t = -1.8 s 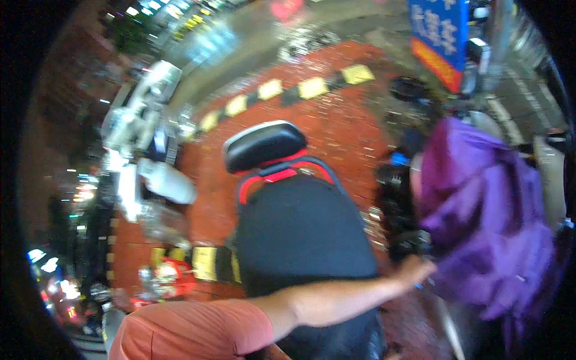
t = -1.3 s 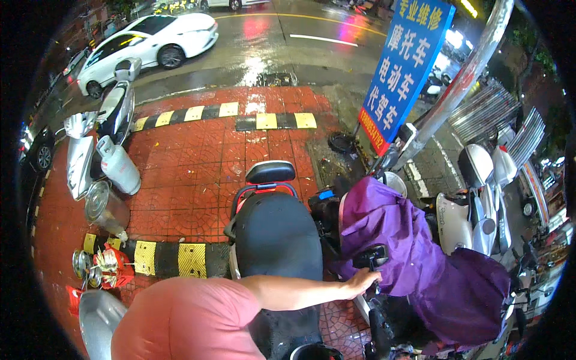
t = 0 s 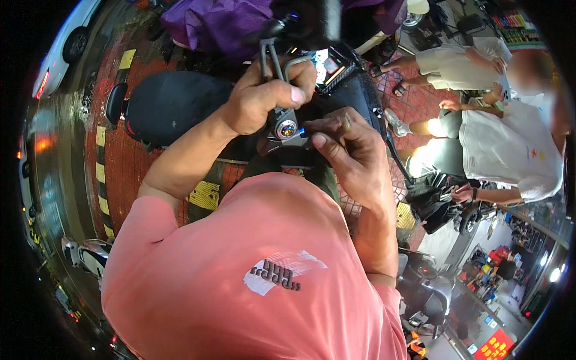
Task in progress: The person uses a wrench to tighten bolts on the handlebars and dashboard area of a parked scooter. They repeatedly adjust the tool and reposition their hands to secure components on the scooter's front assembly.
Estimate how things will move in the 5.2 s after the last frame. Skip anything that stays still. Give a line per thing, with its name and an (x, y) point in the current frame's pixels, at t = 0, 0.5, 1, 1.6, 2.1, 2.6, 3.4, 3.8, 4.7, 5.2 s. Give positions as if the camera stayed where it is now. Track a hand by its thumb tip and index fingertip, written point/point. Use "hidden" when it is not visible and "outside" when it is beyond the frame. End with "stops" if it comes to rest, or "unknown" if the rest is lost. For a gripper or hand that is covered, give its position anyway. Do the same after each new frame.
black rearview mirror with stem: (300, 25) (314, 57) (346, 73) (379, 68) (399, 70) (405, 79) (405, 77) (402, 69) (397, 66) (403, 82)
bronze offset ring wrench: hidden (399, 136) (429, 184) (476, 168) (457, 116) (443, 113) (424, 100) (435, 120) (437, 123) (443, 127)
L-shaped hex key: (290, 76) (319, 116) (372, 163) (462, 149) (432, 137) (425, 131) (414, 122) (415, 121) (418, 118) hidden
left hand: (297, 97)/(285, 98) (324, 108)/(326, 120) (344, 117)/(333, 137) (390, 87)/(370, 101) (406, 103)/(387, 104) (411, 110)/(389, 107) (415, 119)/(394, 111) (411, 113)/(390, 109) (410, 115)/(391, 116) (424, 140)/(403, 130)
right hand: (318, 139)/(316, 129) (340, 148)/(339, 138) (381, 204)/(380, 152) (459, 163)/(452, 156) (448, 113)/(435, 117) (433, 101)/(418, 119) (417, 103)/(406, 107) (432, 103)/(413, 107) (433, 97)/(415, 111) (418, 104)/(410, 107)

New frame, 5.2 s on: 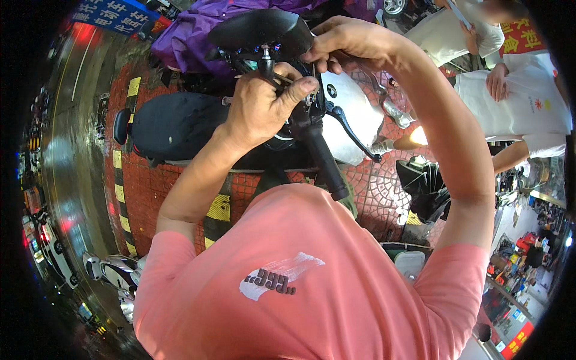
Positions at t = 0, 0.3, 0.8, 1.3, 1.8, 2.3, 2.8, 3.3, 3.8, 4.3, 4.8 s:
black rearview mirror with stem: (261, 36) (260, 38) (334, 70) (361, 69) (375, 29) (334, 1) (317, 2) outside (333, 3) (330, 3) (351, 19)
bronze offset ring wrench: (360, 68) (336, 55) (303, 36) (322, 31) (382, 100) (372, 86) (232, 72) (207, 119) (200, 17) hidden hidden
left hand: (315, 85)/(298, 85) (307, 97)/(303, 88) (320, 103)/(318, 95) (315, 72)/(317, 73) (317, 75)/(310, 72) (310, 67)/(310, 63) (236, 86)/(249, 97) (214, 118)/(223, 129) (213, 29)/(220, 40) outside outside
right hand: (304, 51)/(307, 60) (319, 40)/(307, 56) (305, 59)/(304, 59) (316, 40)/(315, 49) (383, 52)/(373, 56) (369, 61)/(354, 76) (299, 34)/(331, 45) (318, 48)/(312, 40) (315, 43)/(315, 49) (339, 45)/(316, 52) (304, 53)/(305, 57)

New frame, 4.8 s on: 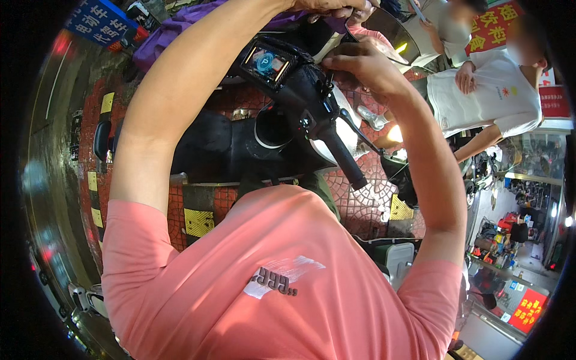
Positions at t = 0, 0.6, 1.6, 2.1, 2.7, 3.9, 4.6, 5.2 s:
black rearview mirror with stem: (378, 36) (386, 43) (388, 48) (386, 52) stops
bronze offset ring wrench: hidden hidden hidden hidden hidden (268, 74) (213, 63) (248, 116)
silver ring wrench: hidden hidden hidden hidden hidden hidden (240, 104) (214, 113)
L-shaped hex key: hidden hidden hidden hidden hidden hidden (235, 59) (211, 49)
left hand: (372, 8)/(374, 16) (367, 6)/(378, 13) (393, 8)/(382, 20) (399, 13)/(390, 22) (399, 15)/(390, 24) (281, 96)/(272, 101) (232, 60)/(237, 78) (206, 51)/(222, 61)
right hand: (332, 59)/(329, 63) (325, 61)/(329, 71) (335, 60)/(333, 71) (342, 60)/(335, 64) (346, 64)/(347, 66) (294, 87)/(290, 96) (237, 128)/(235, 118) (290, 157)/(295, 167)

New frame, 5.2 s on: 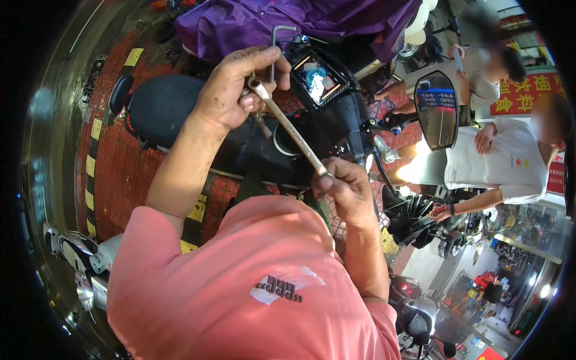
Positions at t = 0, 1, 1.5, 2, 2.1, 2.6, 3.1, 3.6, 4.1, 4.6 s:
black rearview mirror with stem: (436, 110) (436, 110) (436, 110) (437, 108) (435, 109) (428, 104) (423, 97) (416, 87) (417, 85) (418, 83)
bronze offset ring wrench: (290, 129) (440, 231) (440, 216) (437, 163) (436, 153) (425, 106) (420, 98) (412, 87) (400, 82) (409, 85)
silver ring wrench: (258, 117) (298, 59) (337, 43) (326, 52) (324, 54) (312, 64) (292, 76) (304, 108) hidden hidden
left hand: (268, 50)/(281, 66) (356, 111)/(350, 104) (360, 106)/(355, 96) (375, 108)/(342, 100) (372, 109)/(341, 100) (375, 109)/(345, 99) (370, 104)/(335, 95) (377, 101)/(338, 100) (366, 97)/(325, 99) (363, 103)/(326, 116)
right hand: (322, 180)/(322, 190) (426, 228)/(398, 228) (420, 200)/(408, 186) (419, 117)/(400, 107) (416, 115)/(396, 108) (405, 96)/(390, 102) (400, 90)/(387, 97) (406, 85)/(394, 86) (403, 80)/(390, 85) (395, 86)/(381, 84)

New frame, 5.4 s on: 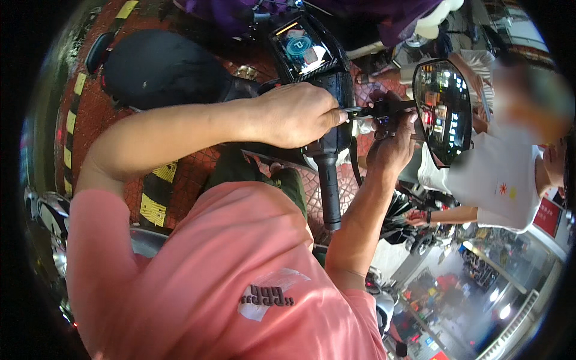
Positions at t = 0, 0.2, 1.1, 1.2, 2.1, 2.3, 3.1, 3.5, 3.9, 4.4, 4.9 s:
bronze offset ring wrench: (418, 138) (414, 144) (416, 156) (412, 163) (423, 180) (424, 241) (250, 152) (266, 116) (224, 137) (195, 124) (193, 124)
silver ring wrench: hidden hidden hidden hidden hidden (178, 125) (202, 134) (241, 107) (222, 124) (198, 135) (197, 133)
L-shaped hex key: hidden hidden hidden hidden hidden (203, 74) (190, 57) (194, 70) (198, 81) (202, 92) (200, 92)
left hand: (346, 118)/(319, 126) (335, 124)/(307, 129) (342, 120)/(323, 122) (348, 119)/(334, 118) (294, 69)/(282, 90) (197, 69)/(207, 86) (189, 54)/(199, 60) (219, 109)/(237, 110) (220, 84)/(219, 99) (203, 90)/(196, 106) (202, 90)/(195, 106)
right hand: (415, 118)/(393, 98) (409, 120)/(389, 103) (407, 124)/(382, 106) (408, 125)/(384, 106) (413, 155)/(410, 140) (433, 231)/(417, 196) (219, 157)/(228, 163) (247, 134)/(263, 139) (253, 143)/(271, 129) (414, 97)/(408, 98) (412, 97)/(409, 97)

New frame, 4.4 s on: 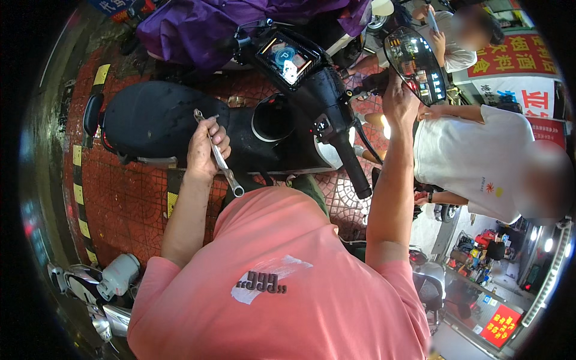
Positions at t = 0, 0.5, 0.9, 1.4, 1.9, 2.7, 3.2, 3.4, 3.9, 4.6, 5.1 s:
bronze offset ring wrench: (214, 149) (212, 150) (218, 150) (202, 153) (217, 147) (206, 149) (178, 119) (189, 115) (207, 104) (220, 112) (218, 105)
silver ring wrench: (220, 158) (217, 158) (223, 157) (204, 161) (220, 154) (210, 154) (180, 126) (189, 122) (210, 111) (216, 119) (214, 112)
L-shaped hex key: (212, 119) (210, 120) hidden hidden hidden hidden hidden hidden (222, 81) (235, 75) (244, 71)
left hand: (213, 117)/(211, 133) (211, 118)/(208, 134) (217, 115)/(213, 132) (207, 122)/(199, 137) (224, 113)/(215, 127) (200, 119)/(198, 133) (188, 95)/(183, 102) (199, 94)/(195, 101) (220, 80)/(224, 87) (239, 85)/(245, 97) (227, 77)/(237, 87)
right hand: (393, 68)/(389, 72) (392, 69)/(389, 70) (377, 103)/(381, 97) (345, 166)/(371, 141) (351, 175)/(375, 151) (358, 150)/(375, 135) (371, 160)/(385, 149) (370, 160)/(385, 149) (367, 155)/(382, 146) (233, 98)/(247, 91) (242, 77)/(240, 78)

